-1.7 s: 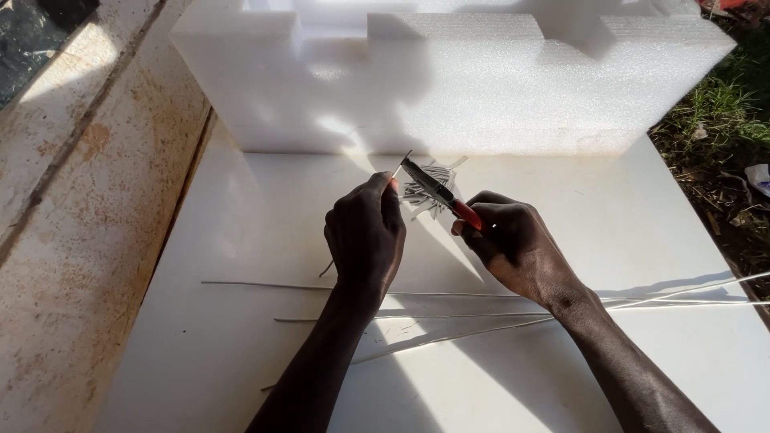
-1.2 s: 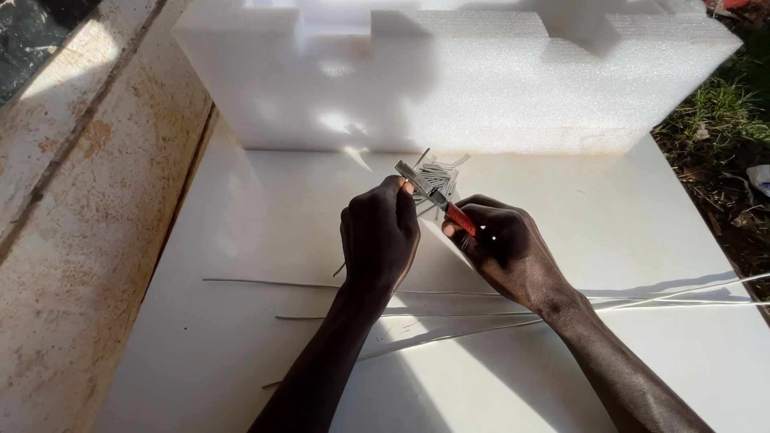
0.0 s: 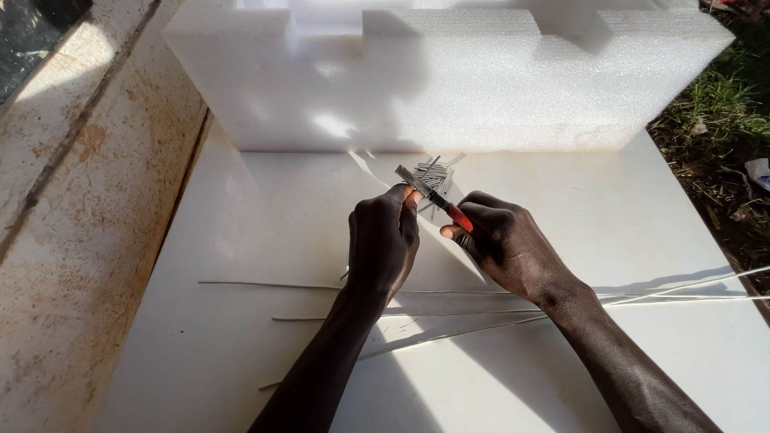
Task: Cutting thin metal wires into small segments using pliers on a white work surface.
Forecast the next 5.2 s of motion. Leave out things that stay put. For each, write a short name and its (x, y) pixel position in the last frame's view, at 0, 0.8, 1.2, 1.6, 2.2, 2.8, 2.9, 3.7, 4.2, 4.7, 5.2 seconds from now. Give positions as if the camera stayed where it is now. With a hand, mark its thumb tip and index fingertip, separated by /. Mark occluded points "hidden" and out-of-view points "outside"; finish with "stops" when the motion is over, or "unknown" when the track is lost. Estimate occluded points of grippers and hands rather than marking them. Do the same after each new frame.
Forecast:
red-handled pliers: (452, 210) (455, 211) (459, 207) (461, 210) (461, 209) (464, 205) (461, 205) (456, 208) (476, 203) (485, 205) (481, 197)
short thin metal wire: (410, 194) (410, 192) (416, 192) (418, 193) (417, 189) (394, 182) stops
left hand: (411, 196)/(419, 198) (411, 191)/(417, 198) (418, 195)/(425, 200) (420, 196)/(428, 198) (417, 194)/(424, 197) (393, 187)/(399, 191) (393, 188)/(399, 191) (393, 191)/(394, 191) (389, 187)/(393, 191) (396, 194)/(398, 191) (393, 194)/(397, 177)
right hand: (446, 230)/(458, 239) (446, 227)/(460, 238) (452, 218)/(457, 210) (445, 216)/(468, 225) (448, 217)/(463, 208) (452, 211)/(463, 226) (453, 212)/(466, 230) (455, 214)/(473, 232) (467, 218)/(477, 236) (478, 217)/(497, 230) (476, 209)/(489, 223)

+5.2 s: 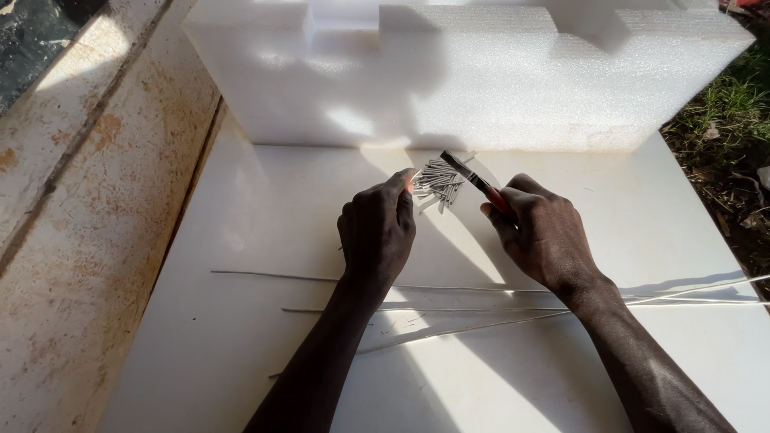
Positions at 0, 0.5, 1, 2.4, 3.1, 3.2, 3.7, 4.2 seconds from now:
red-handled pliers: (492, 195) (466, 207) (466, 206) (465, 208) (468, 209) stops
short thin metal wire: (407, 183) (408, 180) (419, 183) (423, 185) (430, 188) stops
left hand: (405, 189)/(409, 172) (409, 183)/(417, 187) (416, 192)/(430, 193) (422, 192)/(436, 199) (427, 195)/(440, 201) (429, 192)/(442, 200) (431, 195)/(445, 206) (429, 193)/(444, 200)
right hand: (487, 207)/(499, 221) (461, 218)/(470, 234) (458, 215)/(470, 233) (458, 225)/(468, 234) (458, 218)/(467, 215) (459, 219)/(465, 208) (458, 220)/(472, 214) (470, 215)/(473, 216)

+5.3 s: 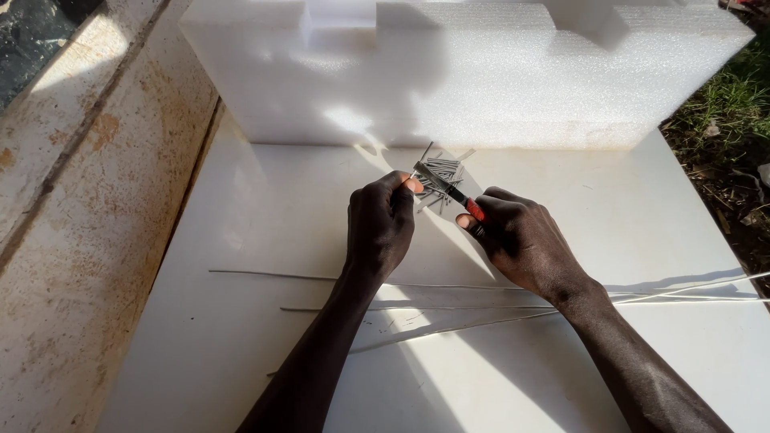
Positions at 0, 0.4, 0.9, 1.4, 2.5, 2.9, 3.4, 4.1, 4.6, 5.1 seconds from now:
red-handled pliers: (469, 206) (458, 218) (464, 217) (475, 219) (487, 210) (481, 204) (465, 204) (466, 209) stops
short thin metal wire: (411, 178) (401, 184) (408, 177) (397, 196) (395, 175) (399, 176) (414, 175) (424, 181) stops
left hand: (406, 184)/(419, 195) (404, 180)/(418, 195) (404, 180)/(423, 198) (395, 185)/(414, 172) (394, 180)/(404, 160) (395, 190)/(404, 172) (411, 180)/(414, 185) (420, 188)/(431, 193) (422, 190)/(432, 197) (422, 190)/(433, 200)
right hand: (464, 214)/(476, 232) (459, 214)/(474, 251) (457, 217)/(464, 250) (469, 211)/(467, 245) (490, 193)/(467, 222) (466, 214)/(457, 230) (466, 221)/(465, 230) (457, 223)/(474, 242) (454, 226)/(469, 242) (456, 228)/(471, 236)

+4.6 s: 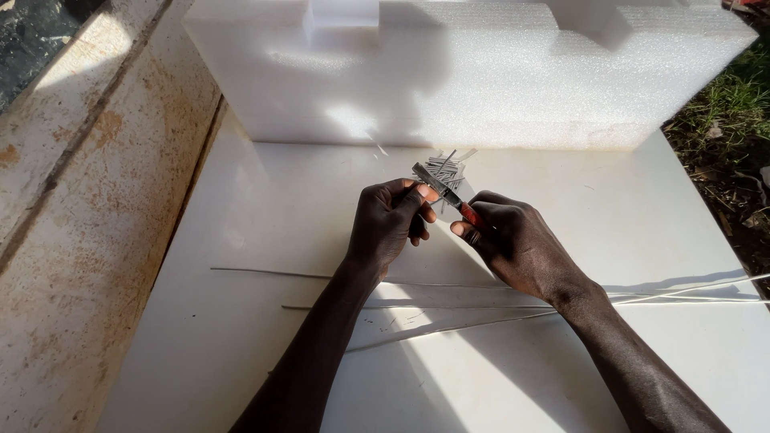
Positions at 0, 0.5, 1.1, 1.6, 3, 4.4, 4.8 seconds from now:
red-handled pliers: (464, 209) (464, 209) (480, 209) (475, 210) (474, 207) (481, 209) (480, 205)
left hand: (424, 189)/(435, 196) (425, 189)/(436, 199) (435, 191)/(451, 198) (435, 195)/(445, 205) stops
right hand: (456, 225)/(471, 241) (458, 227)/(474, 235) (464, 216)/(491, 234) (465, 222)/(478, 222) (463, 218)/(464, 204) (486, 214)/(487, 214) (485, 213)/(491, 190)

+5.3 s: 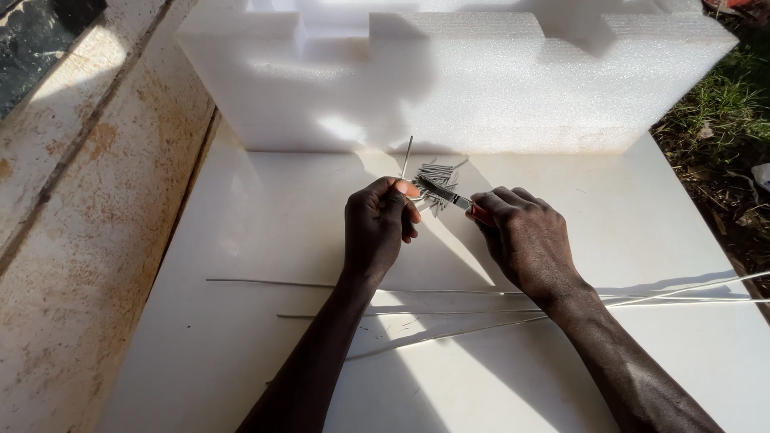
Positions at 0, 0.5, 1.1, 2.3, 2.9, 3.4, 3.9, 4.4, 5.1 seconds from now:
red-handled pliers: (474, 209) (536, 194) (535, 195) (544, 198) stops
short thin metal wire: (403, 173) (408, 175) (417, 185) (444, 209) (449, 206) (462, 216) (434, 215) (439, 218) hidden
left hand: (401, 187)/(419, 198) (407, 188)/(421, 190) (411, 198)/(424, 194) (433, 212)/(438, 209) (432, 213)/(445, 211) (447, 221)/(459, 229) (434, 193)/(444, 196) (450, 198)/(457, 196) (376, 174)/(395, 168)
right hand: (478, 219)/(470, 204) (519, 205)/(542, 197) (524, 201)/(540, 192) (465, 219)/(465, 223) (470, 210)/(459, 217) (479, 215)/(464, 221) (458, 211)/(455, 215) (436, 227)/(433, 231) (466, 182)/(461, 156)

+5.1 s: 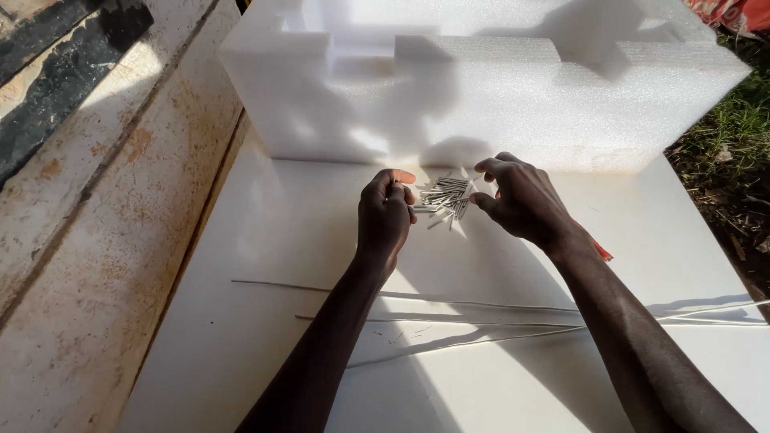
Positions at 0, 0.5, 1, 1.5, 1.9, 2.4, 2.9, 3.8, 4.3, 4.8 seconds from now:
bunch of short wire segments: (446, 198) (454, 192) (451, 195) (445, 195) (465, 191) (482, 187) (492, 187) (501, 188) stops
left hand: (394, 186)/(412, 181) (445, 206)/(441, 188) (439, 199)/(438, 199) (437, 200)/(439, 185) (424, 192)/(431, 175) (418, 180)/(428, 174) (416, 174)/(426, 199) (401, 165)/(401, 169) (412, 172)/(420, 179) (445, 202)/(442, 185)
right hand: (481, 197)/(477, 172) (466, 210)/(460, 183) (455, 208)/(457, 196) (454, 199)/(452, 197) (462, 185)/(460, 190) (472, 157)/(466, 179) (485, 152)/(490, 182) (496, 161)/(483, 171) (492, 153)/(484, 182) (489, 154)/(480, 182)

